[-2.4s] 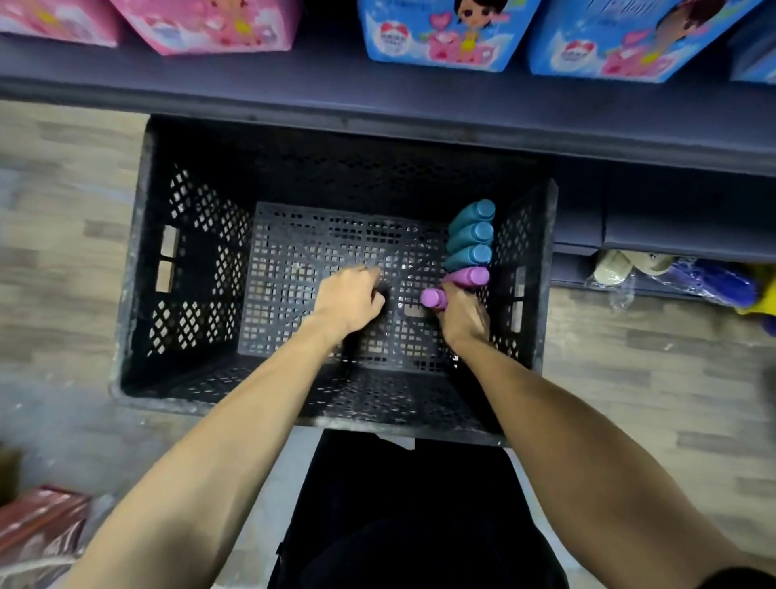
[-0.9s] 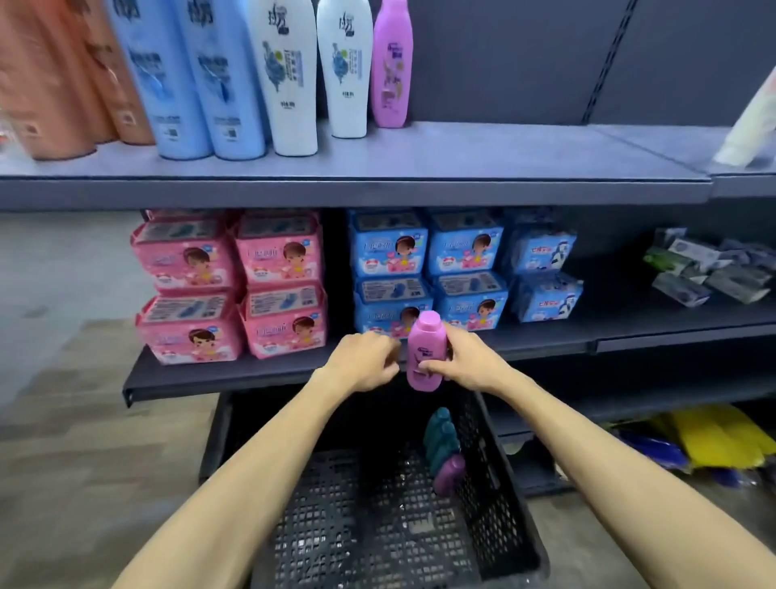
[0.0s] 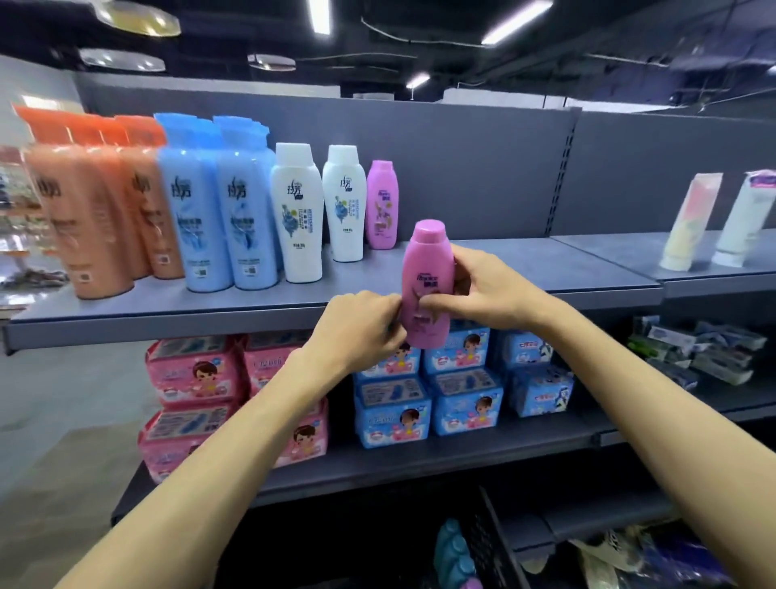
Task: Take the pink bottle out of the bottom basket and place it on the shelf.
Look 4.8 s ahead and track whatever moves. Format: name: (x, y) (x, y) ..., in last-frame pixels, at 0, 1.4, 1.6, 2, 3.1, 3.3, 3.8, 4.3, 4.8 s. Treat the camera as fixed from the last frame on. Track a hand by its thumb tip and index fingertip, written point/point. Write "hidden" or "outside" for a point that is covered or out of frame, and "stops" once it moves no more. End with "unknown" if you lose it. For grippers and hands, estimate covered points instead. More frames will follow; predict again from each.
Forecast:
pink shampoo bottle: (427, 285) (399, 217) (394, 213) (389, 209) stops
left hand: (401, 322)/(389, 318) (373, 259)/(365, 252) (379, 247)/(369, 244) (377, 244)/(370, 241) (385, 246)/(377, 242) (394, 250)/(385, 241) (392, 268)/(387, 261) (399, 358)/(394, 350) (407, 459)/(407, 445)
right hand: (425, 305)/(426, 278) (397, 262)/(411, 238) (394, 257)/(405, 235) (389, 249)/(403, 233) (395, 240)/(408, 231) (410, 242)/(419, 229) (427, 262)/(433, 245) (445, 352)/(448, 332) (458, 448)/(460, 427)

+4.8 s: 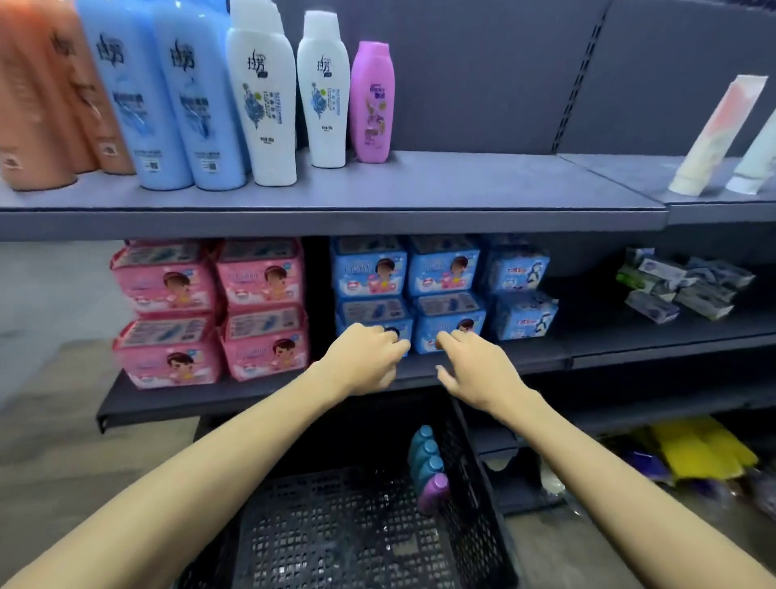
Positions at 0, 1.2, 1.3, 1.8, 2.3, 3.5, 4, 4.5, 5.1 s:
pink shampoo bottle: (433, 493) (433, 493) (433, 493) (421, 500) (418, 496) (405, 328) (435, 209) (434, 119) (426, 126)
left hand: (383, 371)/(384, 359) (419, 493)/(412, 492) (416, 499)/(411, 496) (410, 518)/(398, 499) (404, 526)/(394, 504) (360, 355)/(361, 335) (374, 237)/(380, 226) (381, 145)/(384, 130) (373, 159)/(374, 140)
right hand: (435, 363)/(439, 344) (439, 500)/(437, 476) (435, 494)/(437, 474) (417, 481)/(419, 499) (430, 501)/(423, 484) (401, 321)/(411, 288) (435, 195)/(446, 161) (435, 90)/(444, 56) (419, 169)/(438, 133)

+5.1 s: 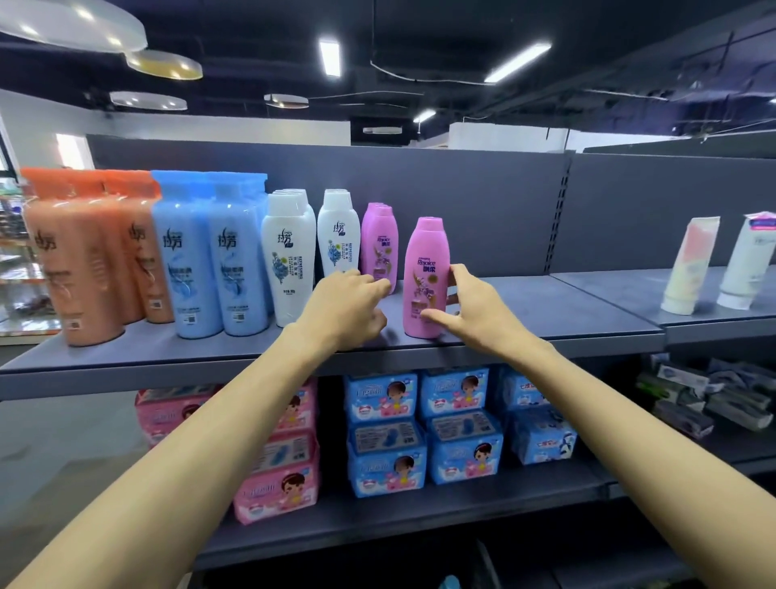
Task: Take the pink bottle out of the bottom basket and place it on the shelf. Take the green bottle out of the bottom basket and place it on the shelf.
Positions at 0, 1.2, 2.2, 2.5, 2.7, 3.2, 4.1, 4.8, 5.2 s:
pink shampoo bottle: (426, 278) (404, 264) (384, 257) stops
left hand: (380, 306)/(381, 289) (369, 296)/(364, 288) (371, 286)/(363, 275) (368, 287)/(362, 275) (367, 285)/(362, 275) (372, 290)/(365, 279) (390, 436)/(384, 421) (420, 567)/(415, 550) outside
right hand: (422, 313)/(437, 281) (407, 307)/(420, 231) (390, 295)/(408, 242) (389, 297)/(405, 253) (392, 298)/(404, 268) (405, 297)/(411, 276) (442, 417)/(447, 394) (466, 588)/(467, 566) outside

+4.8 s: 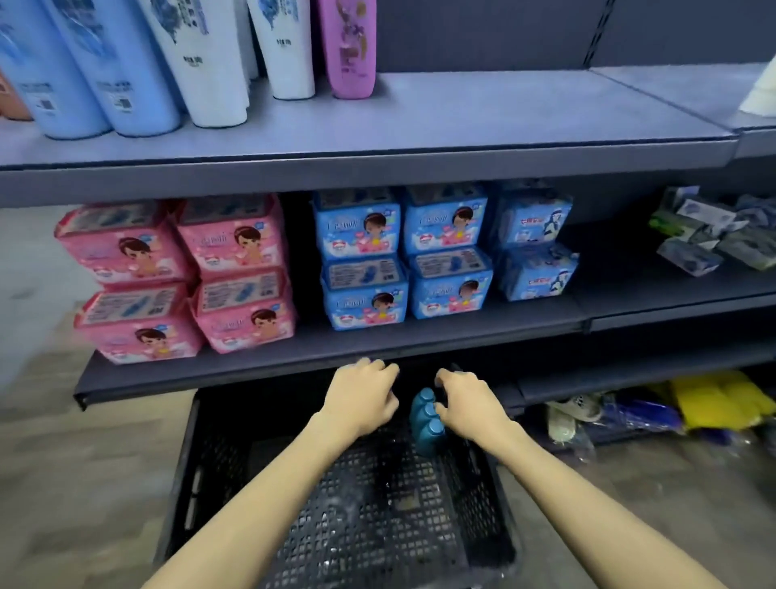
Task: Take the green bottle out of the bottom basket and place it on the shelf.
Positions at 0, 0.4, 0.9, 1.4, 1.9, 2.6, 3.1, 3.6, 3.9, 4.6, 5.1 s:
teal green shampoo bottle: (429, 437) (429, 437) (429, 437) (420, 456) (410, 440) (397, 359) (422, 269) (449, 105) (455, 52) (449, 63) (437, 65)
left hand: (393, 390)/(390, 375) (401, 431)/(394, 418) (390, 459)/(383, 442) (375, 474)/(370, 460) (370, 467)/(366, 456) (352, 378)/(347, 363) (368, 293)/(362, 275) (378, 117)/(373, 94) (399, 49)/(389, 33) (429, 61)/(423, 41) (416, 77)/(408, 61)
right hand: (437, 404)/(440, 387) (435, 453)/(435, 418) (418, 441)/(419, 425) (424, 453)/(419, 445) (408, 450)/(411, 435) (392, 369)/(405, 349) (414, 290)/(431, 258) (441, 92)/(470, 49) (459, 2)/outside (476, 28)/(494, 5) (458, 85)/(473, 47)

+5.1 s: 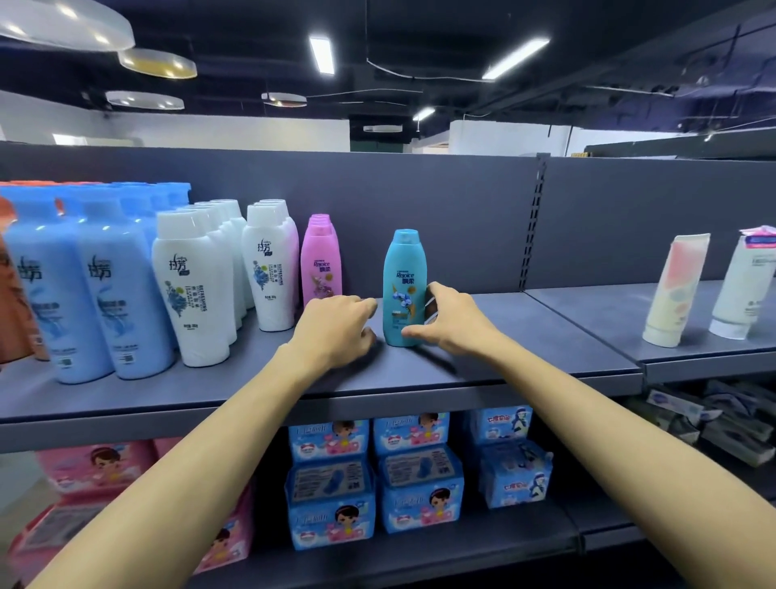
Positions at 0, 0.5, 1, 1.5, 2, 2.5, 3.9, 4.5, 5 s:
teal green shampoo bottle: (404, 288) (383, 274) (369, 261) (367, 256) (372, 262) stops
left hand: (370, 324)/(365, 311) (352, 310)/(344, 310) (350, 309)/(345, 307) (350, 309)/(346, 304) (351, 309)/(345, 306) (337, 333)/(327, 327) outside outside outside
right hand: (402, 331)/(415, 302) (380, 310)/(393, 290) (362, 298)/(378, 279) (357, 293)/(377, 277) (358, 296)/(381, 282) (356, 328)/(377, 306) outside outside outside

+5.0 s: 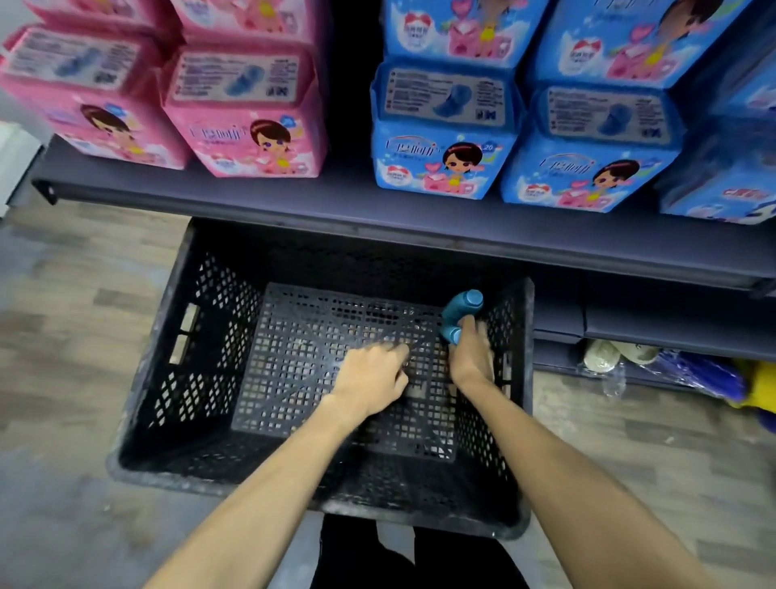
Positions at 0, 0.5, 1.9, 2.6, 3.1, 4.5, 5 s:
left hand: (404, 364)/(402, 351) (405, 352)/(401, 342) outside unknown

